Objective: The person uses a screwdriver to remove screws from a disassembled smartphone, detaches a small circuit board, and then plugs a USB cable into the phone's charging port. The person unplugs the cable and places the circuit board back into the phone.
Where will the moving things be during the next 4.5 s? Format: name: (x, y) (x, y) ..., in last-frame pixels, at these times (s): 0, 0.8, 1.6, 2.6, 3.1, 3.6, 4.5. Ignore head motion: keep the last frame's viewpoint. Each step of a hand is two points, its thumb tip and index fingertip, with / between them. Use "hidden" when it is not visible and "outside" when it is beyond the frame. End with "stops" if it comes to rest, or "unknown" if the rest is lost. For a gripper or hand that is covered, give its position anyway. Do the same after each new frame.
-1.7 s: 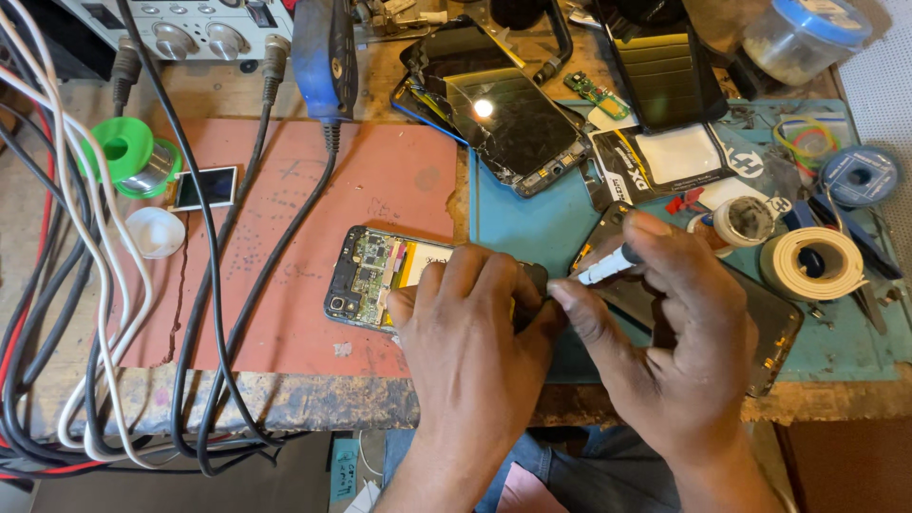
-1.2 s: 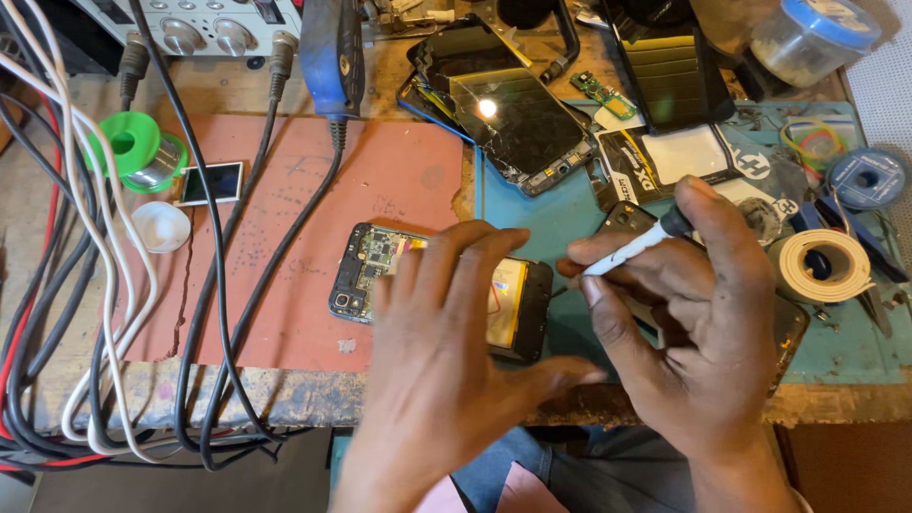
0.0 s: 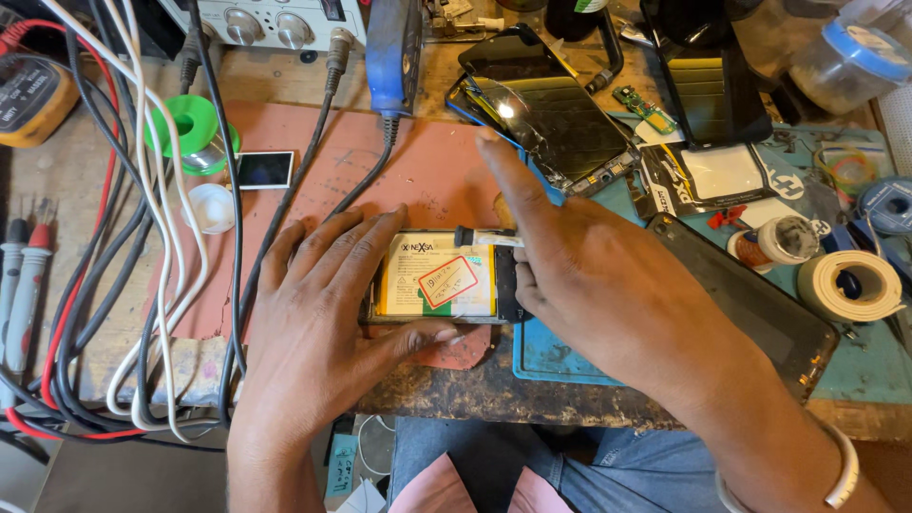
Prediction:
white screwdriver with black cap: (502, 239) (540, 220) (729, 239) (643, 242) (635, 248) (654, 267) (631, 259)
left hand: (444, 336)/(392, 206) (443, 336)/(400, 216) (448, 337)/(399, 218) (446, 338)/(401, 218) (445, 335)/(399, 219) (487, 345)/(448, 204) (524, 327)/(536, 190)
right hand: (528, 267)/(508, 138) (554, 281)/(528, 130) (702, 286)/(700, 193) (723, 238)/(647, 241) (734, 220)/(639, 243) (694, 230)/(651, 247) (618, 252)/(603, 246)

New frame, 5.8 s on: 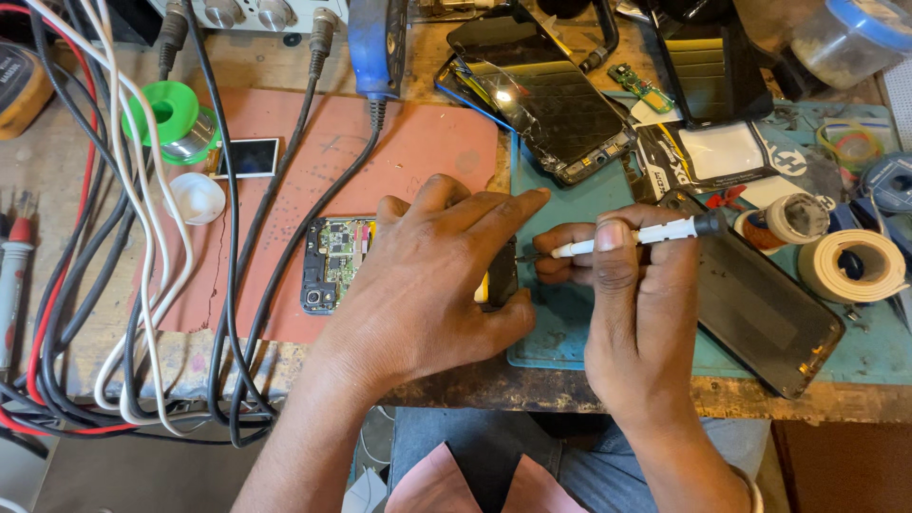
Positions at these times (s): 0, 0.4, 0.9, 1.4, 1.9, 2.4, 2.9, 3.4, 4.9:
white screwdriver with black cap: (634, 238) (661, 239) (656, 209) (598, 147) (566, 113) (622, 189) (601, 216) (575, 221) (605, 215)
black plastic speaker cover: (503, 271) (464, 268) (459, 285) (435, 296) (443, 266) (446, 265) (451, 271) (452, 271) hidden
left hand: (515, 305)/(533, 180) (492, 315)/(492, 199) (457, 320)/(456, 256) (453, 324)/(470, 250) (473, 322)/(493, 259) (469, 321)/(492, 260) (483, 312)/(460, 203) (481, 313)/(453, 212) (493, 230)/(473, 239)
right hand: (612, 230)/(605, 226) (650, 231)/(631, 221) (611, 220)/(621, 222) (589, 167)/(574, 157) (554, 156)/(544, 146) (668, 197)/(609, 209) (514, 250)/(577, 237) (496, 251)/(559, 241) (523, 238)/(580, 236)

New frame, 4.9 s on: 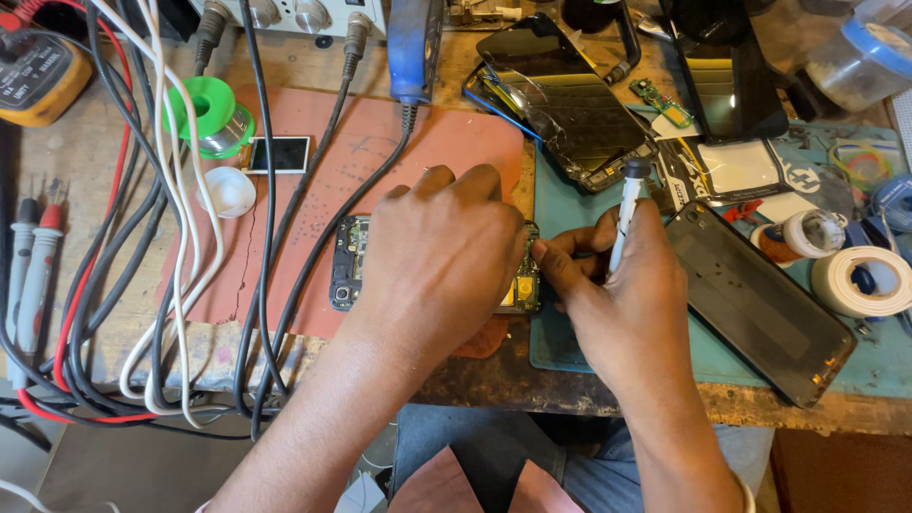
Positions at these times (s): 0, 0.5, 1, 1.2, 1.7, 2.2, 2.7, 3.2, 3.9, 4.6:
white screwdriver with black cap: (624, 225) (619, 222) (622, 260) (609, 272) (703, 239) (663, 236) (714, 320) (606, 380) (586, 439) (592, 435)
opened smartphone with exposed battery: (436, 264) (435, 266) (435, 266) (436, 267) (437, 266) (424, 281) (419, 294) stops
left hand: (514, 235)/(493, 244) (513, 245)/(493, 247) (506, 275)/(510, 210) (507, 302)/(511, 216) (534, 329)/(514, 210) (513, 360)/(518, 250) (528, 361)/(497, 259) (522, 367)/(494, 284) (515, 372)/(499, 283) (514, 372)/(499, 286)
right hand: (542, 244)/(598, 245) (543, 251)/(594, 245) (540, 272)/(597, 273) (538, 283)/(596, 284) (638, 235)/(657, 240) (667, 266)/(638, 260) (694, 319)/(683, 307) (558, 356)/(572, 340) (537, 379)/(537, 358) (544, 376)/(546, 367)

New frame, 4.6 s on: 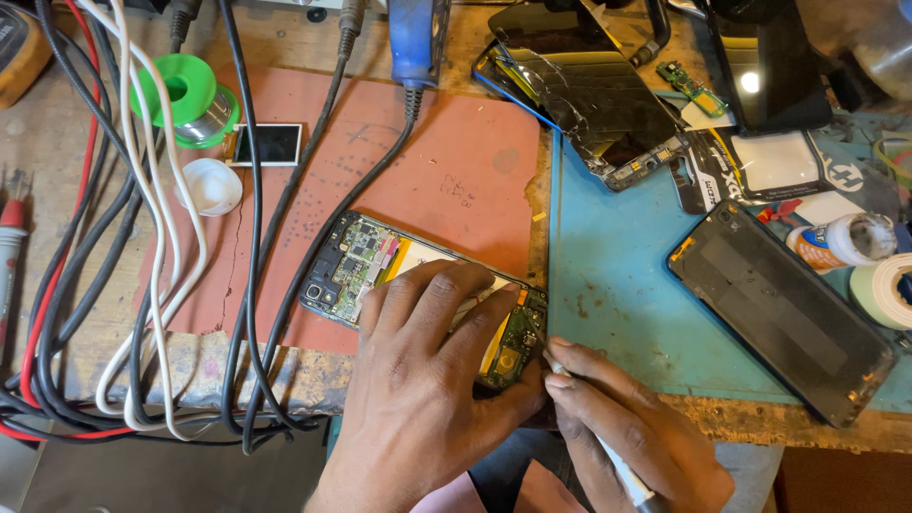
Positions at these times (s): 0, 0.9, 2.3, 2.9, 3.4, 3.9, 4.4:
white screwdriver with black cap: (610, 453) (597, 475) (601, 448) (600, 444) (598, 440) (601, 426) (697, 384)
left hand: (525, 381)/(510, 290) (524, 383)/(515, 305) (526, 380)/(512, 287) (521, 379)/(501, 286) (520, 382)/(508, 302) (525, 382)/(510, 296) (488, 361)/(486, 317)
right hand: (557, 386)/(561, 379) (566, 392)/(550, 377) (556, 376)/(555, 367) (555, 376)/(554, 364) (553, 376)/(553, 363) (557, 372)/(567, 365) (618, 360)/(668, 343)

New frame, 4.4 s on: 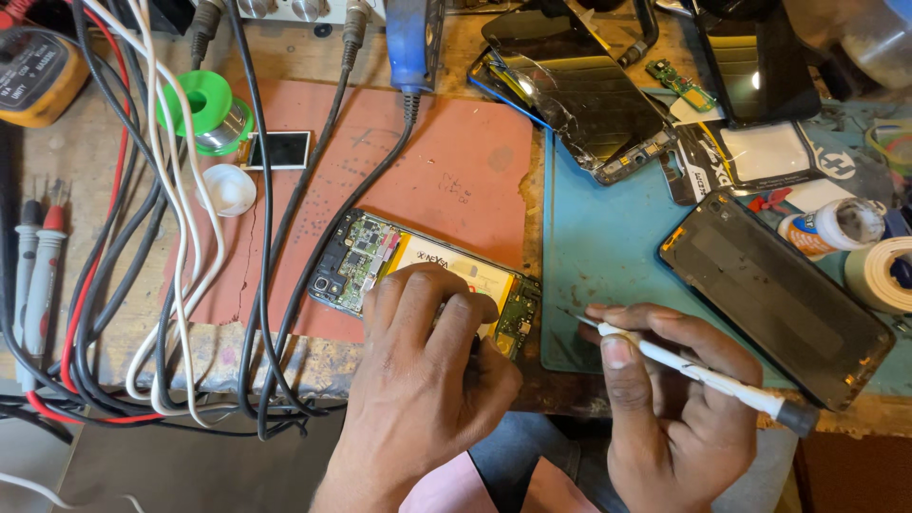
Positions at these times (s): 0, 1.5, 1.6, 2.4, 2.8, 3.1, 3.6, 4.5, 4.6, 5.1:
white screwdriver with black cap: (691, 369) (670, 368) (669, 368) (624, 327) (624, 332) (628, 338) (622, 343) (676, 333) (680, 335) (674, 348)
left hand: (488, 350)/(485, 308) (510, 289)/(496, 269) (507, 289)/(500, 266) (499, 291)/(504, 250) (482, 285)/(487, 227) (488, 293)/(491, 235) (498, 290)/(492, 236) (498, 320)/(489, 261) (514, 344)/(491, 271) (525, 333)/(491, 276)
right hand: (615, 348)/(662, 330) (600, 350)/(649, 335) (596, 348)/(646, 331) (566, 324)/(592, 303) (565, 324)/(590, 306) (570, 330)/(599, 311) (561, 331)/(591, 315) (610, 325)/(659, 303) (610, 330)/(660, 306) (602, 334)/(655, 316)

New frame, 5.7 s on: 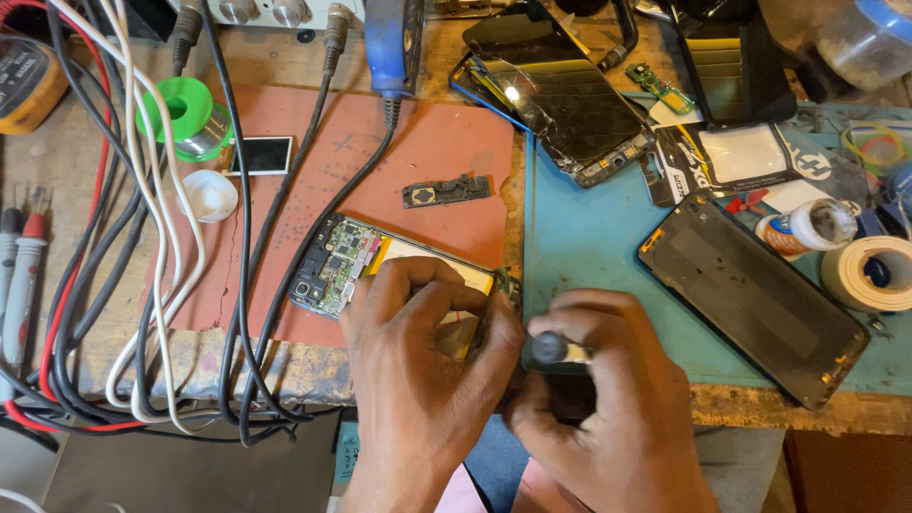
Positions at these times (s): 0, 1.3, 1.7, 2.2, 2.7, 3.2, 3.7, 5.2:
white screwdriver with black cap: (564, 349) (599, 318) (672, 86) (674, 45) (755, 253) (700, 388) (741, 387) (591, 294)
small green circuit board with yellow patch: (504, 302) (580, 252) (564, 129) stops
small green circuit board: (660, 87) (660, 87) (656, 84) (653, 82) (614, 248) (575, 324) (584, 326) (522, 333)
left hand: (502, 311)/(482, 307) (506, 281)/(496, 263) (515, 280)/(494, 249) (489, 264)/(476, 249) (558, 362)/(507, 285) (559, 392)/(528, 346) (563, 374)/(530, 339) (537, 387)/(480, 361)
right hand: (541, 376)/(563, 320) (579, 268)/(605, 248) (633, 108)/(673, 97) (665, 99)/(691, 89) (611, 265)/(658, 176) (576, 359)/(618, 260) (619, 342)/(648, 276) (549, 304)/(548, 287)

